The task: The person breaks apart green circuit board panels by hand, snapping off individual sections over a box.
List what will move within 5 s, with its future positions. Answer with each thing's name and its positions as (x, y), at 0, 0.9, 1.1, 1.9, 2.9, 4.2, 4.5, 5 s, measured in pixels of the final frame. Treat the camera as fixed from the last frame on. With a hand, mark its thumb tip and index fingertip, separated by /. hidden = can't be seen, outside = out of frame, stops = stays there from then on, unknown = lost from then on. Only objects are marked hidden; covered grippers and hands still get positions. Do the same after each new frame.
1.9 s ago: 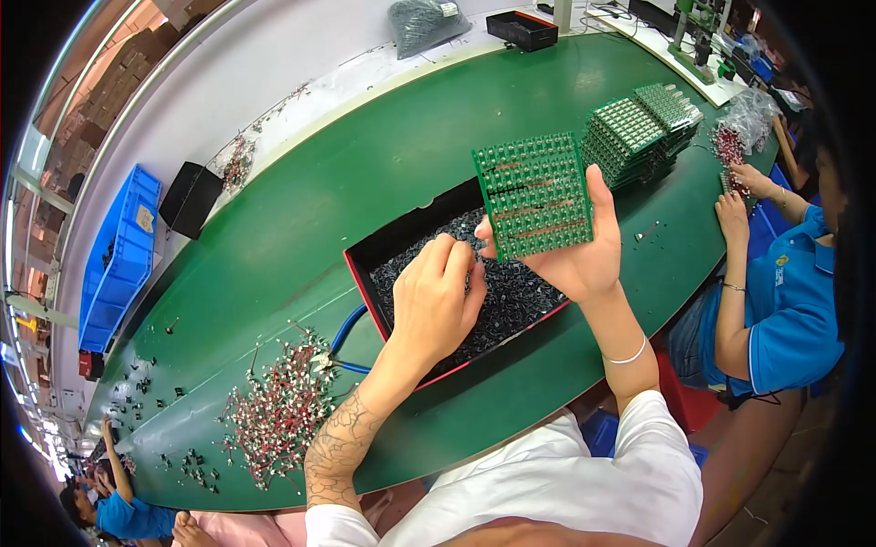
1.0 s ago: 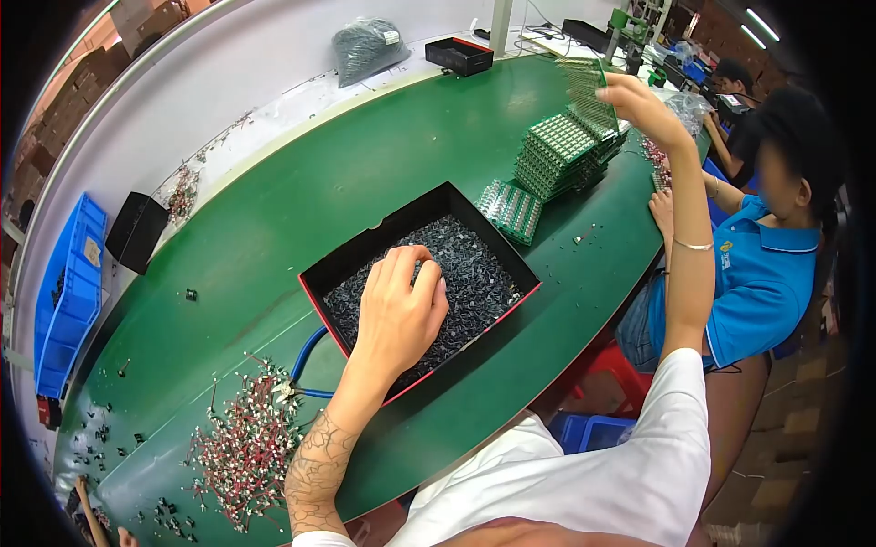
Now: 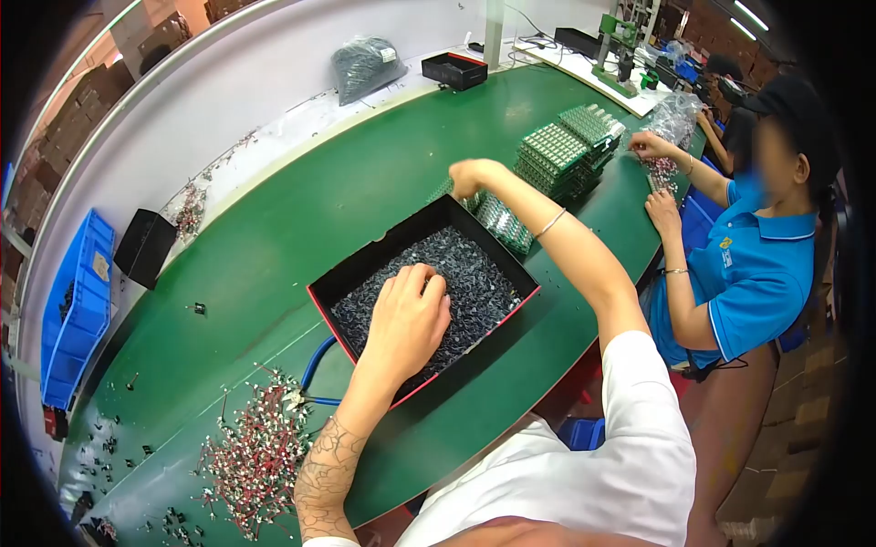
green circuit board panel: (453, 190) (535, 138) (542, 120) (555, 135) (551, 143) stops
small stack of green circuit board panels: (504, 227) (504, 227) (504, 227) (504, 227) (504, 227) (504, 227) (498, 222) (545, 276)
green circuit board panel: (506, 222) (506, 222) (506, 222) (506, 222) (506, 222) (506, 222) (497, 216) (548, 270)
right hand: (459, 190)/(450, 177) (561, 141)/(509, 102) (547, 138)/(531, 83) (592, 147)/(535, 112) (593, 147)/(537, 129) (510, 241)/(486, 193) (508, 245)/(494, 194) (559, 299)/(548, 239)

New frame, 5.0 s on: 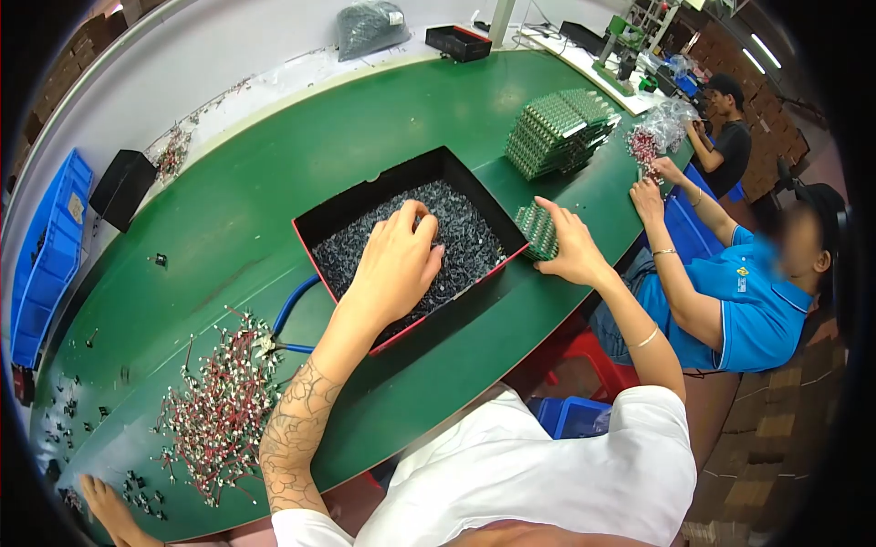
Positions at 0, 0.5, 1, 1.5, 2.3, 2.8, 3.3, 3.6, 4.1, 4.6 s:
small stack of green circuit board panels: (535, 235) (537, 286) (481, 333) stops
green circuit board panel: (539, 230) (542, 281) (483, 331) (499, 309) (369, 217) (373, 227) (365, 223) (346, 224) (346, 225) (338, 225)
left hand: (434, 249)/(428, 233) (431, 250)/(426, 237) (430, 247)/(422, 235) (420, 228)/(411, 223) (335, 184)/(393, 187) (327, 193)/(388, 197) (318, 196)/(377, 190) (297, 206)/(347, 189) (293, 208)/(337, 187) (284, 213)/(330, 189)
right hand: (545, 263)/(539, 203) (554, 312)/(545, 253) (506, 350)/(475, 300) (515, 339)/(486, 267) (385, 179)/(399, 182) (378, 180)/(393, 189) (373, 188)/(388, 196) (374, 187)/(390, 198) (370, 201)/(386, 206) (369, 197)/(384, 205)

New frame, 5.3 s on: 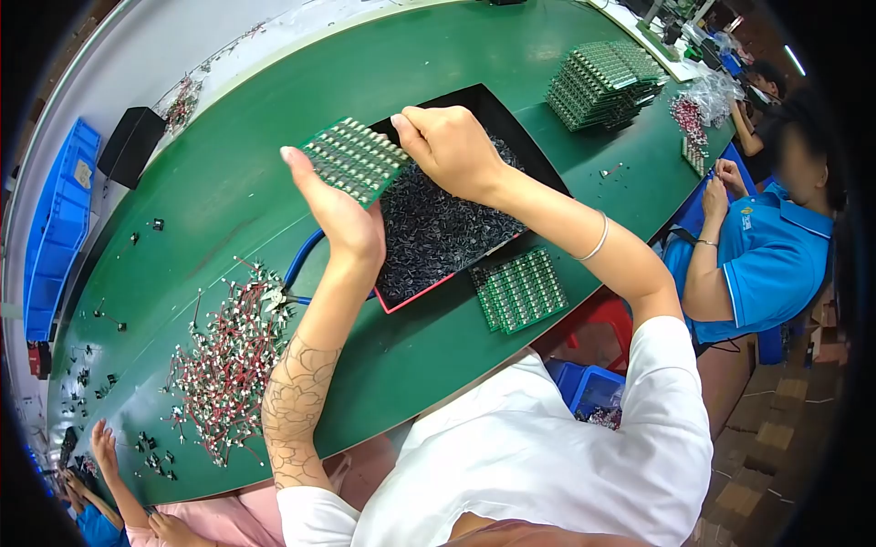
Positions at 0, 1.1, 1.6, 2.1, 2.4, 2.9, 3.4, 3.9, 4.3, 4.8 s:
green circuit board panel: (353, 161) (379, 161) (404, 170) (375, 162) (365, 159) (356, 159) (360, 160) (369, 159) (374, 159) (395, 162)
left hand: (281, 152)/(332, 124) (310, 140)/(372, 124) (357, 133)/(424, 130) (319, 142)/(391, 123) (303, 152)/(370, 118) (277, 165)/(338, 119) unknown
right hand: (401, 127)/(418, 141) (405, 128)/(423, 137) (404, 120)/(422, 130) (408, 121)/(422, 130) (402, 148)/(416, 151) (401, 142)/(418, 144) (400, 147)/(416, 151) (402, 140)/(421, 146) (408, 129)/(426, 135) (408, 128)/(423, 133)

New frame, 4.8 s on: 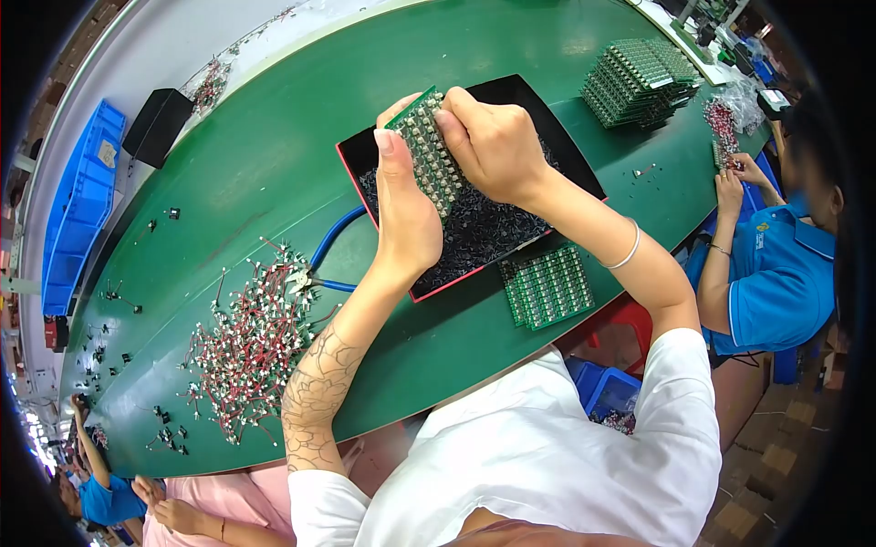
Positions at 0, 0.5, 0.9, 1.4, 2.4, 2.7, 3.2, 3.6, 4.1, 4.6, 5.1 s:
green circuit board panel: (427, 150) (422, 154) (423, 154) (422, 153) (423, 152) (417, 153) (417, 151) (416, 150) (406, 144) (422, 148) (403, 143)
left hand: (370, 129)/(431, 97) (359, 133)/(432, 105) (363, 118)/(429, 103) (360, 119)/(425, 113) (364, 123)/(432, 106) (366, 127)/(429, 108) (362, 126)/(421, 105) (364, 125)/(420, 103) (346, 126)/(395, 108) (372, 129)/(425, 102) (346, 129)/(419, 106)
right hand: (442, 116)/(457, 122) (442, 117)/(449, 123) (441, 121)/(450, 127) (442, 116)/(458, 127) (432, 124)/(444, 132) (424, 130)/(437, 133) (429, 128)/(436, 132) (428, 129)/(440, 132) (438, 125)/(452, 129) (430, 133)/(445, 139) (427, 138)/(445, 145)

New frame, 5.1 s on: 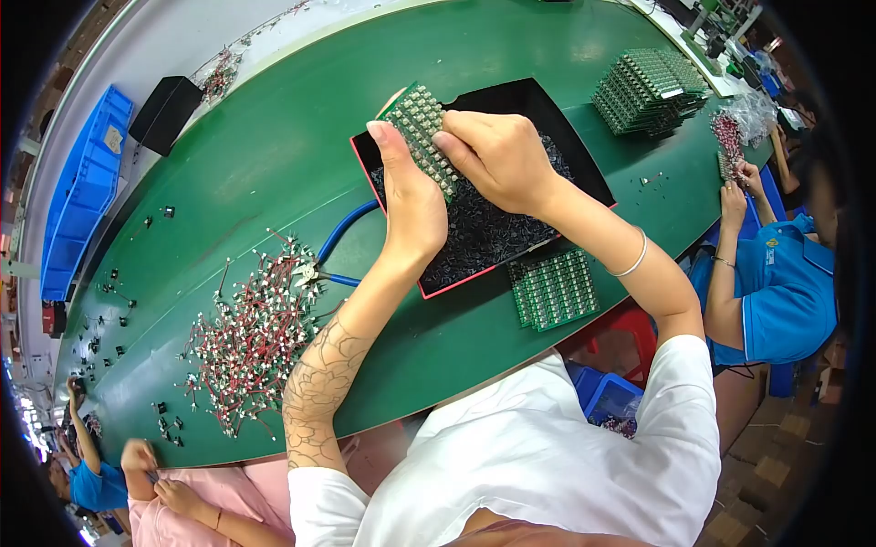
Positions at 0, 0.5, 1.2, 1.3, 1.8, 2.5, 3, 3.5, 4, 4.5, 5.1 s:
green circuit board panel: (422, 139) (415, 135) (416, 134) (413, 133) (401, 136) (418, 135) (410, 136) (413, 135) (444, 139) stops
left hand: (367, 122)/(438, 103) (343, 130)/(403, 94) (340, 132)/(399, 91) (343, 134)/(404, 91) (327, 136)/(384, 99) (357, 127)/(407, 86) (338, 132)/(392, 88) (336, 130)/(387, 89) (400, 116)/(432, 87) (389, 116)/(434, 93) (402, 114)/(437, 95)
right hand: (445, 135)/(462, 143) (451, 135)/(466, 140) (461, 130)/(466, 131) (451, 139)/(458, 140) (460, 135)/(467, 132) (445, 158)/(457, 156) (449, 159)/(457, 159) (470, 142)/(473, 142) (448, 142)/(463, 143) (458, 128)/(470, 133) (473, 118)/(476, 123)

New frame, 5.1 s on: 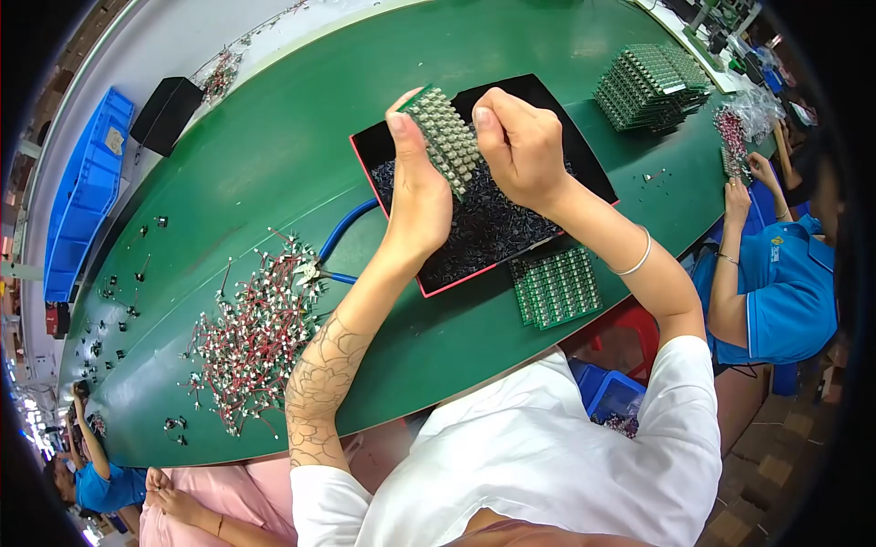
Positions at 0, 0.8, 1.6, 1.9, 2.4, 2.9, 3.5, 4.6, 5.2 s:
green circuit board panel: (443, 139) (450, 144) (445, 142) (462, 144) (457, 141) (446, 133) (433, 139) (411, 134) (406, 134)
left hand: (398, 115)/(435, 94) (397, 117)/(445, 91) (396, 117)/(435, 91) (429, 120)/(441, 95) (423, 119)/(431, 87) (409, 120)/(420, 87) (385, 123)/(411, 91) (358, 124)/(398, 101) (341, 129)/(392, 101)
right hand: (471, 117)/(474, 122) (459, 134)/(467, 136) (463, 134)/(472, 128) (465, 130)/(467, 130) (466, 126)/(469, 129) (459, 138)/(459, 142) (456, 142)/(456, 145) (444, 160)/(454, 164) (453, 144)/(468, 158)

